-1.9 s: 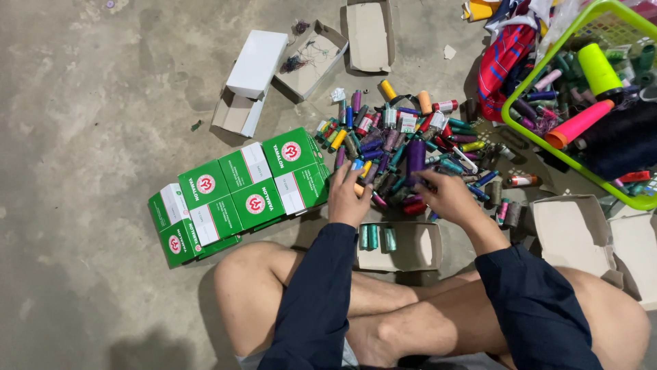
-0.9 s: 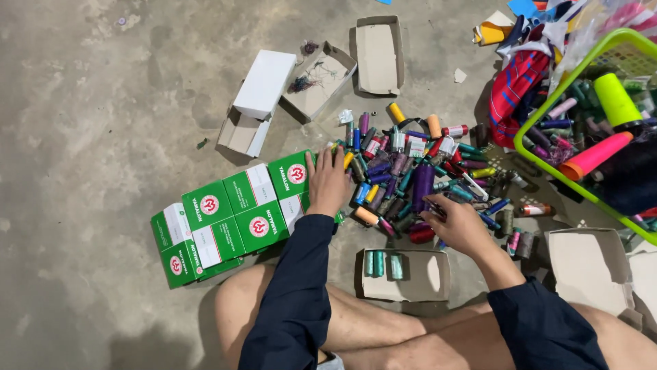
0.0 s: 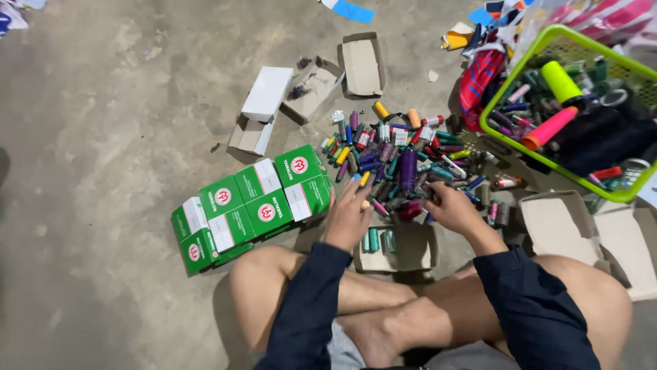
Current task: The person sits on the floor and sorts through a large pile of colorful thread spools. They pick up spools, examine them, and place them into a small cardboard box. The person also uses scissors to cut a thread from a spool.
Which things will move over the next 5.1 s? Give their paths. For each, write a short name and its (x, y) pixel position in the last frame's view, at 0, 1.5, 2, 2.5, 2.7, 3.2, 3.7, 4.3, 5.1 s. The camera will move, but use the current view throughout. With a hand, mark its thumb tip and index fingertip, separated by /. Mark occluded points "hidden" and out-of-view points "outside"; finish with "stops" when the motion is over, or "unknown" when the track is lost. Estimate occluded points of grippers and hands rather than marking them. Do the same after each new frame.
black and red thread snips: (431, 194) (443, 295) (452, 211) hidden hidden hidden hidden (429, 187) (438, 182)
large purple thread spool: (408, 170) (408, 170) (408, 170) (408, 170) (408, 170) (408, 170) (408, 170) (412, 164) (435, 151)
left hand: (372, 209)/(370, 189) (393, 300)/(395, 288) (389, 219)/(390, 210) (364, 220)/(362, 214) (371, 223)/(370, 215) (398, 250)/(392, 224) (385, 248)/(384, 236) (379, 201)/(379, 192) (390, 168)/(388, 170)
right hand: (422, 204)/(425, 188) (435, 294)/(427, 275) (442, 213)/(440, 201) (410, 211)/(413, 216) (411, 213)/(404, 197) (409, 217)/(410, 213) (415, 208)/(415, 203) (414, 191)/(425, 180) (447, 171)/(445, 181)

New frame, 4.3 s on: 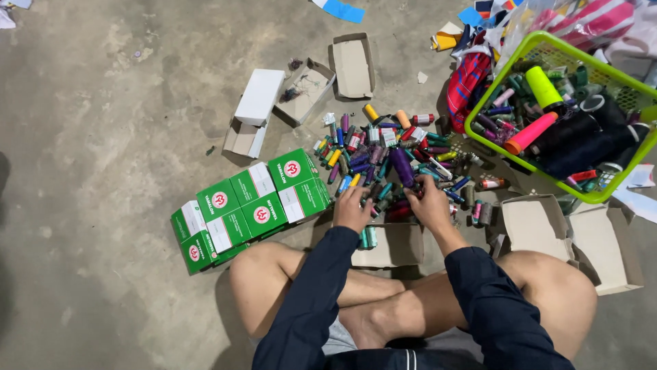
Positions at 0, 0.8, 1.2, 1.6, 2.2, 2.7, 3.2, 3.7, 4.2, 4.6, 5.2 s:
black and red thread snips: (418, 189) (426, 184) (431, 181) (418, 203) (441, 241) (497, 248) (541, 243) (472, 263) (468, 269) (441, 267) (445, 268)
teal thread spool: hidden hidden hidden hidden (418, 235) (484, 236) (504, 222) (420, 252) (425, 263) (419, 259) (423, 279)
large purple thread spool: (401, 166) (423, 155) (406, 166) (395, 178) stops
left hand: (370, 202)/(370, 194) (381, 171)/(379, 172) (387, 173)/(379, 176) (376, 225)/(371, 222) (390, 239)/(393, 242) (385, 204)/(381, 209) (352, 185)/(351, 156) (428, 266)/(431, 242) (418, 262)/(422, 247) (399, 268)/(410, 254) (419, 291)/(425, 273)
right hand: (403, 193)/(413, 182) (435, 174)/(432, 184) (414, 182)/(415, 195) (397, 207)/(398, 204) (425, 230)/(424, 235) (495, 237)/(481, 228) (507, 233)/(504, 218) (435, 253)/(428, 256) (442, 249)/(427, 253) (427, 259)/(414, 256) (426, 265)/(411, 280)

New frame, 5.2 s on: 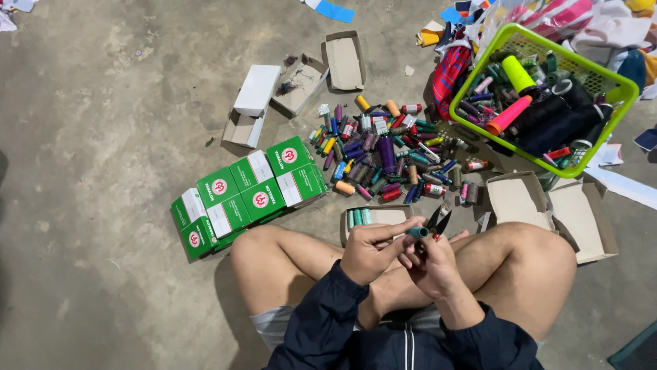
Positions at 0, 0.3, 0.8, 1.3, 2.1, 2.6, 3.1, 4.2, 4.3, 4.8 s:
black and red thread snips: (435, 227) (438, 234) (421, 247) (455, 240) (515, 198) (478, 207) (464, 219) (459, 223) (457, 222) (427, 242)
teal thread spool: (416, 232) (398, 207) (411, 214) (408, 217) (476, 167) (429, 183) (417, 196) (412, 206) stops
left hand: (412, 236)/(417, 217) (389, 214)/(396, 201) (398, 218)/(406, 206) (397, 223)/(402, 210) (366, 166)/(372, 158) (432, 197)/(421, 163) (398, 203)/(408, 200) (402, 211)/(410, 225) (391, 202)/(401, 225) (390, 203)/(390, 237)
right hand: (418, 225)/(405, 241) (463, 221)/(421, 229) (424, 232)/(409, 250) (456, 244)/(430, 233) (487, 181)/(489, 173) (434, 195)/(448, 186) (426, 210)/(436, 201) (429, 214)/(431, 207) (427, 216)/(426, 208) (435, 226)/(408, 241)

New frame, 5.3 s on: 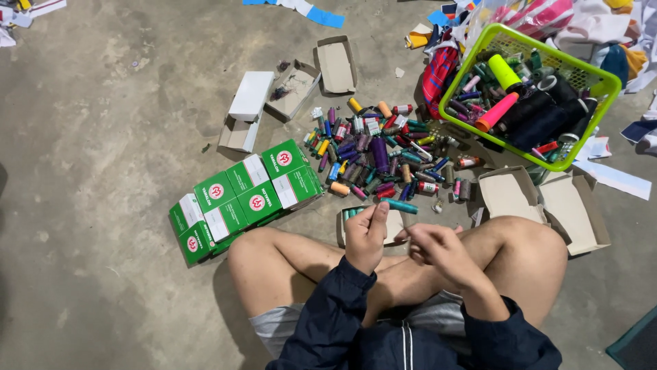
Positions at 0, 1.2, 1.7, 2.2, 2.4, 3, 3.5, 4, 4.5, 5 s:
black and red thread snips: hidden (379, 226) (418, 195) (418, 202) (412, 212) (426, 215) (408, 215) (406, 210) (406, 211) (404, 203)
teal thread spool: (400, 206) hidden (369, 215) stops
left hand: (382, 204)/(384, 236) (345, 187)/(365, 197) (352, 207)/(352, 196) (373, 202)/(389, 197) (374, 205)/(386, 200) (389, 217)/(385, 216) (379, 227)/(383, 224) (357, 211)/(365, 195) (345, 202)/(369, 187) (337, 200)/(365, 186)
right hand: (410, 229)/(403, 246) (357, 243)/(358, 228) (394, 203)/(387, 208) (392, 211)/(389, 201) (381, 219)/(378, 201) (395, 214)/(395, 207) (383, 227)/(383, 228) (383, 216)/(383, 219) (380, 212)/(381, 204) (385, 205)/(384, 208)

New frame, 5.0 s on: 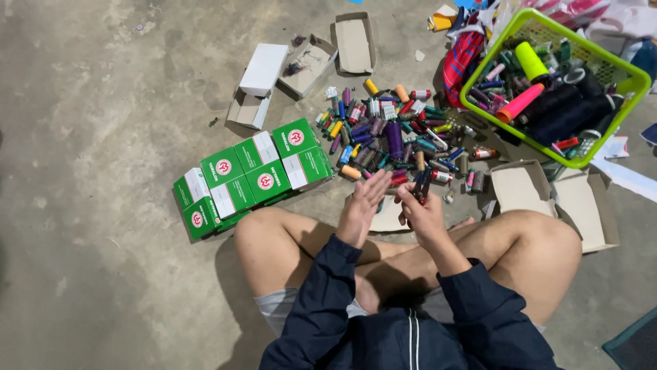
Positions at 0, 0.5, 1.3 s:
black and red thread snips: (421, 189) (400, 159) (347, 78)
left hand: (356, 182)/(383, 169) (300, 140)/(312, 136) (289, 123)/(294, 120)
right hand: (401, 190)/(400, 193) (380, 168)/(383, 169) (331, 84)/(331, 81)

